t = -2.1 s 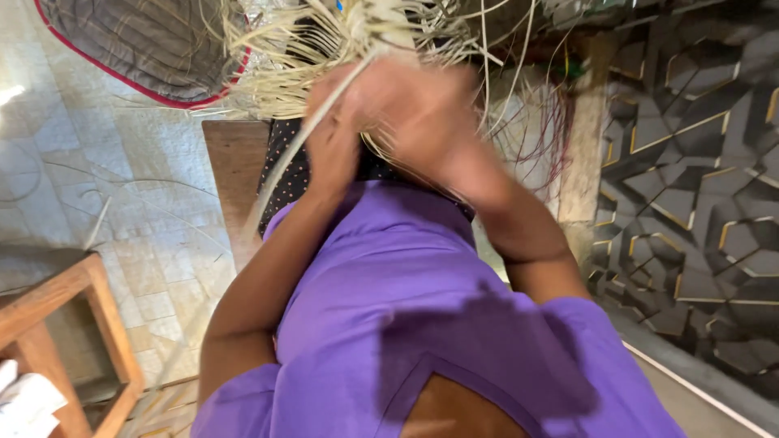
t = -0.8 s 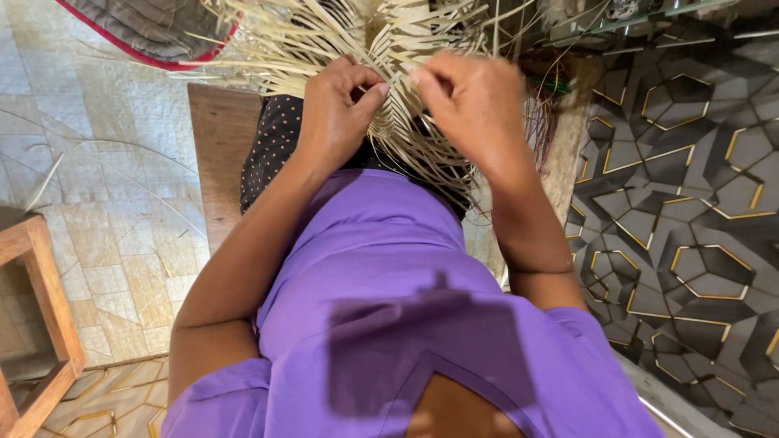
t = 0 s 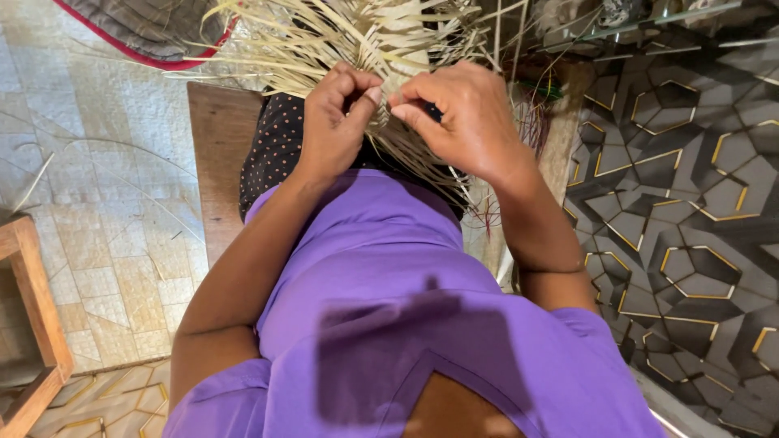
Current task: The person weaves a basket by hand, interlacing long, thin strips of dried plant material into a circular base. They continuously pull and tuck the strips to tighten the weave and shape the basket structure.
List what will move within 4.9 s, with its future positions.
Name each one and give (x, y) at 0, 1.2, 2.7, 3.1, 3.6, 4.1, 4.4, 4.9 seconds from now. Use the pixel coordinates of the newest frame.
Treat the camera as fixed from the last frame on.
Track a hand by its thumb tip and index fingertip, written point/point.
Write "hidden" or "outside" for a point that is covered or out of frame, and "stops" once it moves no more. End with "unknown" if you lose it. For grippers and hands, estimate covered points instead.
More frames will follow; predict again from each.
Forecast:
left hand: (375, 93)/(382, 96) (387, 89)/(390, 103) (384, 84)/(379, 107) (395, 92)/(397, 104) (395, 97)/(391, 112) (396, 89)/(387, 108) (395, 91)/(380, 112) (394, 87)/(386, 109)
right hand: (391, 105)/(398, 108) (437, 117)/(446, 129) (452, 114)/(469, 130) (427, 126)/(430, 128) (395, 39)/(425, 51) (391, 238)/(390, 168) (599, 246)/(535, 113) (754, 341)/(760, 367)

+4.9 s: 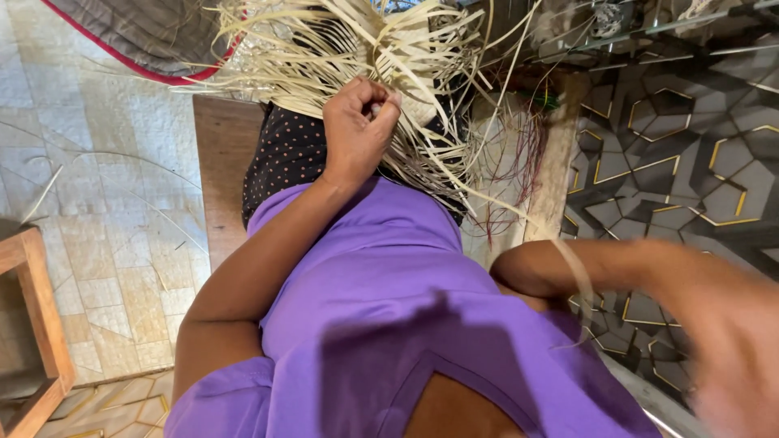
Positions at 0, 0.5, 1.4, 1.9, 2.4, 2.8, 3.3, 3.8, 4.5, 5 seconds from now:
partly woven straw basket: (387, 61) (381, 64) (372, 61) (376, 67) (373, 65) (372, 66) (372, 68) (375, 74) (397, 64) (399, 60)
left hand: (395, 97)/(387, 118) (392, 100)/(379, 122) (388, 93)/(383, 112) (392, 96)/(385, 106) (397, 95)/(373, 85) (389, 99)/(382, 100) (386, 96)/(379, 99) (369, 106)/(373, 119) (405, 101)/(379, 127) (391, 66)/(376, 85)
right hand: (752, 341)/(759, 368) (746, 185)/(739, 235) outside/(395, 31) (406, 87)/(402, 91) (405, 87)/(400, 79) (409, 70)/(381, 61) (396, 74)/(373, 85) (401, 76)/(409, 85) (411, 36)/(426, 44) (430, 68)/(425, 74)

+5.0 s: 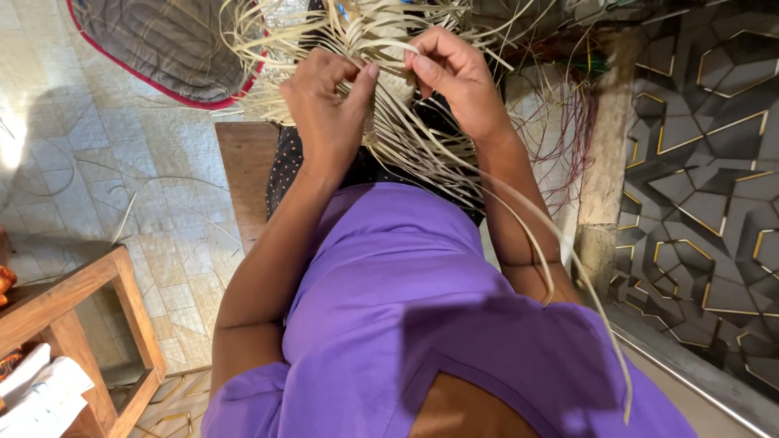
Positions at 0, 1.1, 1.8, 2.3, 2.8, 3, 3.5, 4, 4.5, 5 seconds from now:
partly woven straw basket: (380, 58) (394, 70) (386, 68) (343, 68) (353, 69) (348, 70) (352, 69) (337, 67) (342, 65) (347, 62)
left hand: (372, 65)/(363, 87) (386, 92)/(382, 115) (389, 83)/(388, 109) (318, 157)/(322, 168) (307, 109)/(320, 74) (322, 90)/(320, 85) (354, 94)/(353, 106) (359, 108)/(356, 121) (355, 108)/(361, 114) (348, 98)/(354, 111)
right hand: (412, 61)/(408, 67) (222, 286)/(223, 306) (237, 312)/(219, 299) (373, 81)/(375, 82) (386, 87)/(388, 86) (384, 91)/(386, 93) (393, 79)/(393, 81) (333, 95)/(347, 88) (360, 111)/(366, 117) (389, 132)/(391, 134)

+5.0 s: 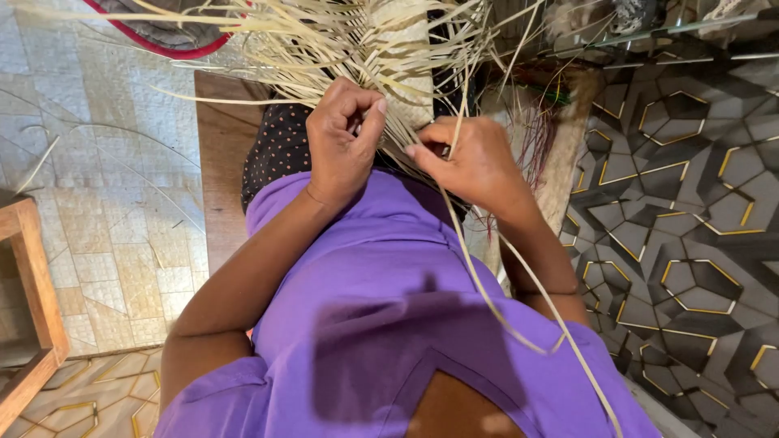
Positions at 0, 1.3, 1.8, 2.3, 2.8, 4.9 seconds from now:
partly woven straw basket: (385, 63) (370, 67) (382, 61) (378, 56) (370, 56) (386, 52)
left hand: (380, 100)/(383, 115) (369, 93)/(372, 105) (379, 85)/(378, 100) (388, 87)/(381, 87) (383, 83)/(359, 73) (388, 74)/(388, 91)
right hand: (414, 142)/(412, 143) (344, 49)/(363, 49) (461, 116)/(472, 121) (420, 107)/(405, 106) (386, 51)/(384, 35) outside

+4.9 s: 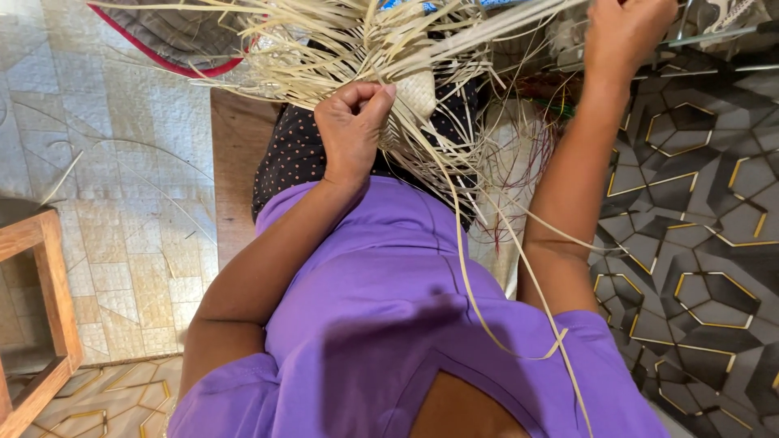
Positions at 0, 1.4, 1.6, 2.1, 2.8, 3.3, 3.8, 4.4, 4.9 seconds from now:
partly woven straw basket: (389, 67) (398, 73) (396, 70) (398, 73) (395, 74) (374, 67) (374, 67) (366, 70) (357, 72)
left hand: (391, 87)/(391, 103) (399, 97)/(396, 93) (401, 98)/(396, 91) (402, 93)/(399, 107) (393, 92)/(394, 116) (313, 132)/(329, 160) (358, 68)/(353, 85) (357, 82)/(356, 95) (373, 113)/(371, 126)
right hand: outside/(606, 11) (420, 75)/(422, 72) (419, 73)/(415, 71) (405, 80)/(435, 97) (336, 155)/(346, 144) (396, 73)/(395, 65) (388, 84)/(390, 74) (387, 71)/(382, 70) (347, 96)/(362, 87)

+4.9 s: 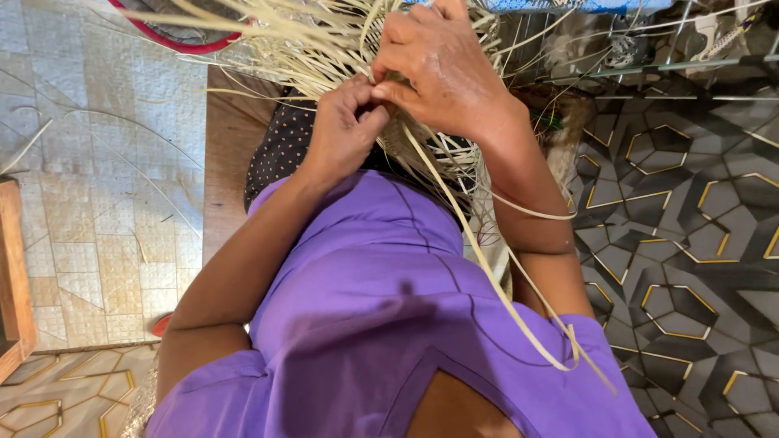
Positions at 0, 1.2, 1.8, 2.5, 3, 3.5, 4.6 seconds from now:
partly woven straw basket: (380, 63) (397, 70) (392, 78) (401, 67) (405, 69) (407, 73) (402, 76)
left hand: (390, 107)/(387, 121) (394, 103)/(396, 114) (398, 100)/(390, 120) (392, 100)/(394, 109) (401, 107)/(404, 115) (401, 104)/(401, 117) (385, 97)/(381, 118)
right hand: (368, 87)/(385, 79) (423, 126)/(433, 146) (399, 65)/(386, 65) (421, 100)/(436, 120) (432, 95)/(420, 94) (430, 104)/(444, 109) (385, 61)/(397, 53)

